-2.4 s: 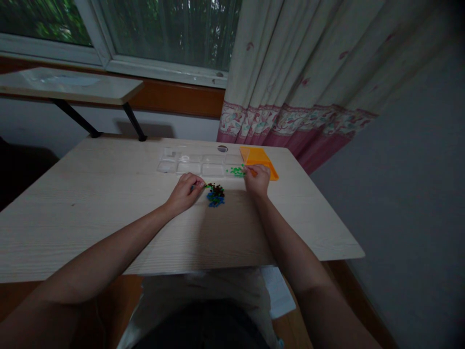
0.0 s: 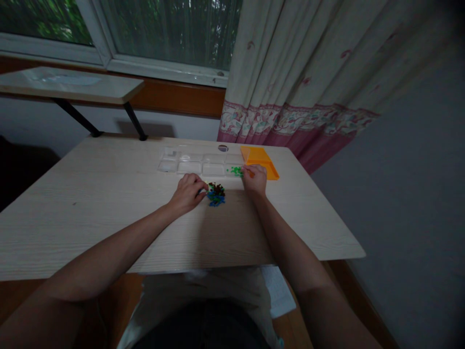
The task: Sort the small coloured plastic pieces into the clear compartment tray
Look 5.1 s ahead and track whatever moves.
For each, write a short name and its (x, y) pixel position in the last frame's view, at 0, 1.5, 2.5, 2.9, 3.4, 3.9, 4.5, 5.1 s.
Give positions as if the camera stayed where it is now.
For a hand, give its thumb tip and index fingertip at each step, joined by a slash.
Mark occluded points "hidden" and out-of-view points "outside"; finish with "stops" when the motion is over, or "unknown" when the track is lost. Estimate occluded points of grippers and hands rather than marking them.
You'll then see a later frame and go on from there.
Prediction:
small green plastic piece: hidden (205, 183) (240, 169) hidden hidden hidden hidden hidden
left hand: (206, 193)/(208, 189) (201, 182)/(201, 182) (201, 182)/(201, 182) (201, 181)/(201, 182) (199, 181)/(201, 181) (205, 190)/(202, 182) (206, 191)/(203, 185) (206, 187)/(204, 187)
right hand: (244, 168)/(242, 168) (210, 187)/(210, 182) (241, 168)/(239, 168) (246, 168)/(245, 167) (247, 167)/(244, 167) (246, 167)/(243, 168) (245, 168)/(242, 168) (242, 168)/(239, 169)

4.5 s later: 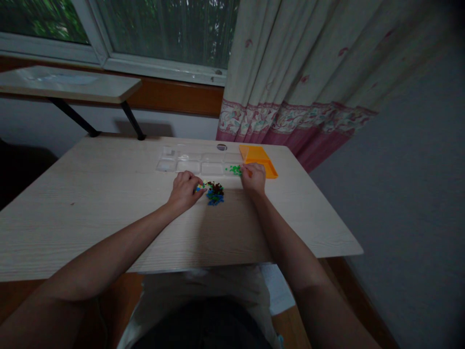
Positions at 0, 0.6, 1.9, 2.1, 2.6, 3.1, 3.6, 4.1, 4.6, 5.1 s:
small green plastic piece: hidden (205, 184) (216, 177) (239, 167) hidden hidden hidden hidden hidden hidden
left hand: (205, 190)/(202, 185) (204, 186)/(202, 186) (201, 181)/(202, 186) (201, 181)/(202, 185) (201, 181)/(203, 185) (205, 190)/(210, 185) (205, 191)/(209, 184) (206, 193)/(208, 189) (205, 189)/(203, 189) (202, 182)/(201, 184)
right hand: (243, 167)/(241, 167) (240, 167)/(238, 168) (218, 177)/(217, 177) (241, 166)/(239, 167) (245, 166)/(243, 165) (244, 165)/(242, 166) (243, 165)/(241, 167) (243, 165)/(241, 166) (242, 166)/(240, 167) (205, 188)/(203, 183)

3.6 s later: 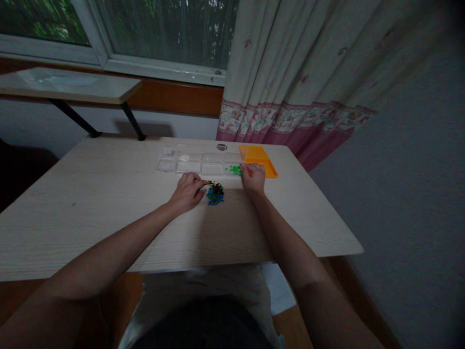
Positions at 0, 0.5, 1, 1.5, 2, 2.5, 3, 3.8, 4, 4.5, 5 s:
left hand: (205, 190)/(209, 183) (206, 192)/(208, 188) (206, 189)/(204, 188) (202, 182)/(201, 183) (203, 183)/(202, 185) (203, 182)/(203, 185) (202, 181)/(205, 182) (207, 192)/(211, 186) stops
right hand: (243, 165)/(241, 166) (243, 165)/(241, 166) (242, 165)/(240, 167) (205, 188)/(204, 182) (206, 187)/(205, 186) (207, 187)/(205, 185) (248, 166)/(246, 164) (245, 165)/(243, 166) stops

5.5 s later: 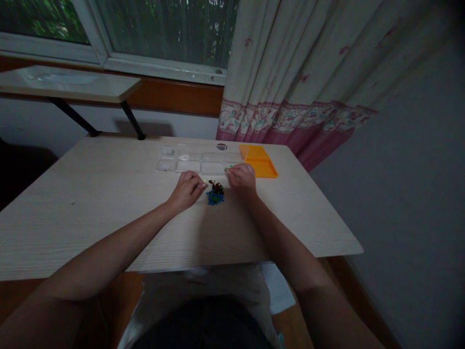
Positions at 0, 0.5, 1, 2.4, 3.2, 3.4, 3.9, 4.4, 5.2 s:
left hand: (205, 185)/(204, 187) (204, 184)/(204, 188) (204, 184)/(205, 188) (209, 193)/(215, 184) (211, 200)/(217, 190) (207, 194)/(212, 187) (206, 196)/(211, 191) (208, 195)/(210, 194) (202, 178)/(202, 181)
right hand: (228, 172)/(226, 172) (207, 188)/(204, 185) (207, 188)/(206, 187) (246, 164)/(244, 164) (235, 168)/(233, 168) (234, 169)/(232, 168) (235, 169)/(233, 169) (233, 169)/(232, 169) (206, 184)/(204, 178)

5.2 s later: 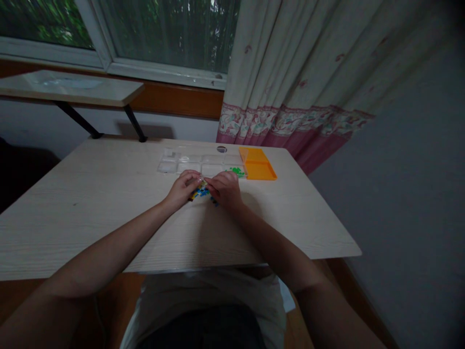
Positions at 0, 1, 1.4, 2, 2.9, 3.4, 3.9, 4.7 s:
left hand: (202, 180)/(202, 182) (208, 178)/(209, 181) (198, 173)/(202, 173) (203, 178)/(205, 179) (208, 197)/(206, 191) (207, 195)/(203, 191) (207, 190)/(204, 191) (207, 177)/(205, 182)
right hand: (206, 186)/(205, 180) (215, 184)/(212, 181) (239, 170)/(237, 170) (245, 168)/(244, 169) (244, 168)/(241, 170) (243, 168)/(241, 171) (239, 170)/(236, 173) (206, 184)/(211, 179)

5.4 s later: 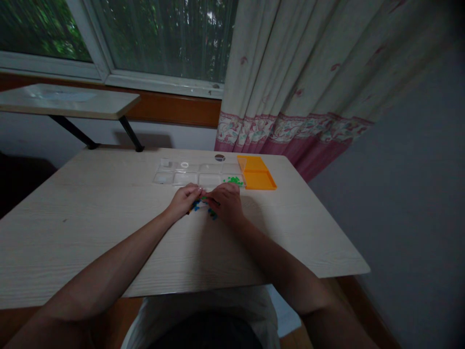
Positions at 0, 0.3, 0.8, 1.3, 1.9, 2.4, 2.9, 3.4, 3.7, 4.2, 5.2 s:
left hand: (203, 188)/(205, 197) (203, 190)/(206, 198) (199, 191)/(200, 196) (198, 190)/(200, 195) (197, 197)/(198, 197) (192, 206)/(195, 203) (197, 203)/(199, 200) (194, 202)/(196, 201) (195, 203)/(198, 202) (196, 205)/(198, 202) (201, 202)/(198, 201)
right hand: (204, 199)/(205, 197) (207, 197)/(209, 197) (248, 176)/(249, 179) (250, 175)/(249, 179) (250, 175)/(248, 178) (248, 175)/(246, 178) (247, 176)/(244, 179) stops

